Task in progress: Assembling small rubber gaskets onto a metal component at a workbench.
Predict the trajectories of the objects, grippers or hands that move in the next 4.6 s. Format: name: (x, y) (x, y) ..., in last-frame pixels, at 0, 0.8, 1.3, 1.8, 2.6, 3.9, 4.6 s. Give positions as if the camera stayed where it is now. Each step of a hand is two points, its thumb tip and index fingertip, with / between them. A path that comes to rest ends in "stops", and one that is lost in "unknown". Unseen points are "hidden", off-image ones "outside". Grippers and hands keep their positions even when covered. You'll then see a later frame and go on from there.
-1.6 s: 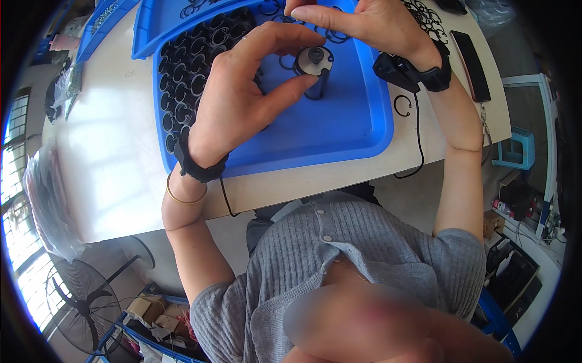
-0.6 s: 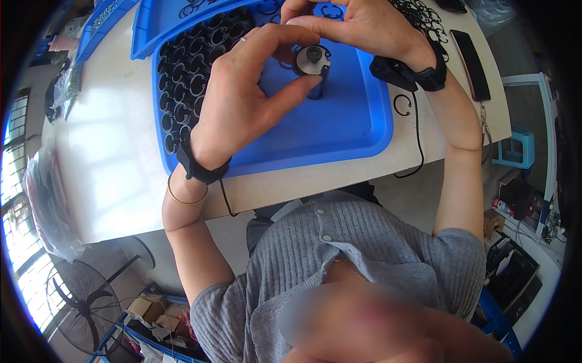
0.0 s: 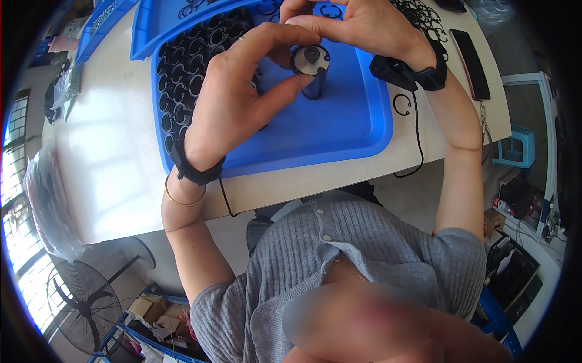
left hand: (299, 81)/(311, 38) (301, 79)/(309, 32) (300, 84)/(301, 29) (302, 82)/(296, 28) (306, 88)/(300, 24) (234, 40)/outside (231, 41)/outside
right hand: (296, 23)/(288, 17) (325, 44)/(328, 41) (323, 53)/(331, 56) (318, 53)/(328, 52) (318, 51)/(322, 53) (365, 16)/(361, 6) (325, 55)/(319, 45)

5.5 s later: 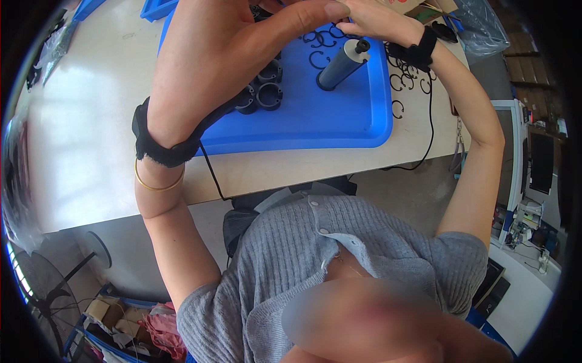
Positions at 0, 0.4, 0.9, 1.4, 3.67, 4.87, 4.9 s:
black retaining ring: hidden hidden hidden (348, 28) (347, 49) hidden hidden
left hand: (335, 11)/outside (338, 12)/outside (328, 22)/outside (343, 20)/outside (338, 66)/(359, 21) (340, 68)/(354, 23) (341, 64)/(354, 22)
right hand: (338, 27)/(338, 18) (325, 64)/(315, 48) (343, 17)/(351, 9) (375, 4)/(371, 5) (349, 61)/(345, 42) (356, 49)/(354, 37) (358, 46)/(358, 36)

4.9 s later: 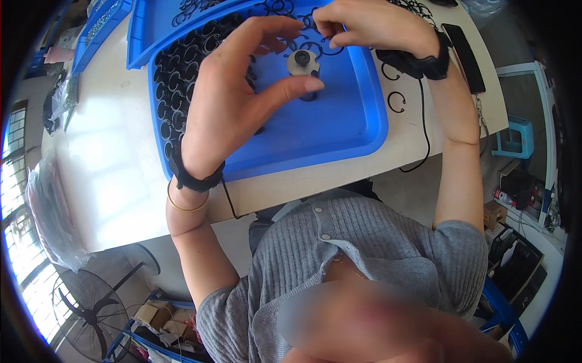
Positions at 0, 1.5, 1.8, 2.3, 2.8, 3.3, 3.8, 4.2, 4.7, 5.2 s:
black retaining ring: hidden (297, 59) (287, 48) (296, 43) (298, 60) (300, 62) (300, 61) (293, 50) (280, 61) (297, 66)
black retaining ring: hidden hidden hidden hidden hidden hidden hidden hidden (317, 7) (327, 62)
left hand: (299, 80)/(296, 29) (265, 48)/(251, 9) (284, 59)/(262, 8) (298, 66)/(275, 10) (294, 80)/(296, 22) (290, 82)/(303, 35) (290, 82)/(302, 38) (272, 47)/(273, 36) (257, 38)/(261, 37) (292, 63)/(286, 43)
right hand: (333, 43)/(331, 31) (311, 38)/(311, 37) (310, 42)/(311, 42) (307, 17)/(309, 16) (326, 57)/(309, 36) (326, 58)/(321, 43) (324, 54)/(313, 41) (325, 3)/outside outside (327, 57)/(323, 48)

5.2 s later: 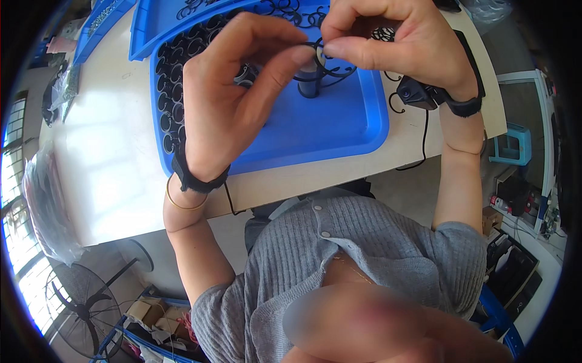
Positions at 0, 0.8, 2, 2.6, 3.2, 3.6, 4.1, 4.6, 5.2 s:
black retaining ring: hidden hidden (334, 32) (301, 34) (298, 37) (289, 40) (304, 55) (307, 51) (304, 58)
black retaining ring: (336, 60) (354, 22) (339, 34) (328, 23) (327, 28) (339, 18) (340, 40) (341, 43) (341, 27)
left hand: (301, 59)/(296, 39) (304, 71)/(303, 27) (312, 81)/(299, 17) (270, 43)/(265, 11) (267, 42)/(268, 25) (267, 46)/(266, 29) (282, 58)/(287, 46) (303, 66)/(306, 34) (304, 79)/(306, 29)
right hand: (336, 55)/(333, 46) outside (336, 22)/(333, 20) (332, 8)/outside outside outside/(326, 2) (322, 33)/(328, 36) (322, 31)/(328, 36) (325, 19)/(329, 21)

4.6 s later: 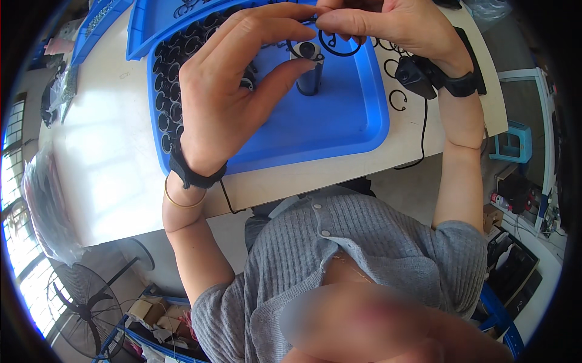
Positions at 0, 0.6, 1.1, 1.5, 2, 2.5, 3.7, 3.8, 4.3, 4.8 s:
black retaining ring: (340, 38) (340, 21) (335, 26) (333, 30) (328, 35) (326, 37) stops
left hand: (302, 61)/(304, 28) (303, 74)/(304, 24) (301, 76)/(307, 30) (298, 74)/(303, 31) (301, 74)/(300, 34) (302, 74)/(298, 35) (308, 75)/(297, 36) (308, 75)/(297, 36) unknown
right hand: (320, 25)/(327, 31) (323, 14)/(328, 16) (320, 20)/(323, 21) (313, 25)/(321, 27) (311, 32)/(316, 29) (310, 34)/(314, 31) (309, 38)/(311, 34) stops

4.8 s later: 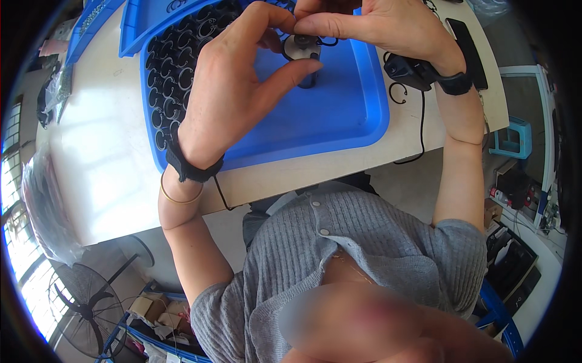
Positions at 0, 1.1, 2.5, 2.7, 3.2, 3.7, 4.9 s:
black retaining ring: (322, 29) (322, 30) (336, 29) (333, 33) (332, 38) (333, 40) (325, 15)
left hand: (305, 65)/(294, 26) (302, 65)/(290, 24) (306, 70)/(298, 20) (305, 69)/(299, 19) (308, 71)/(302, 21) (306, 70)/(299, 21) (304, 67)/(291, 4)
right hand: (299, 29)/(306, 26) (300, 31)/(306, 26) (317, 30)/(321, 26) (319, 33)/(323, 28) (321, 36)/(325, 32) (321, 37)/(328, 32) (335, 1)/(346, 2)

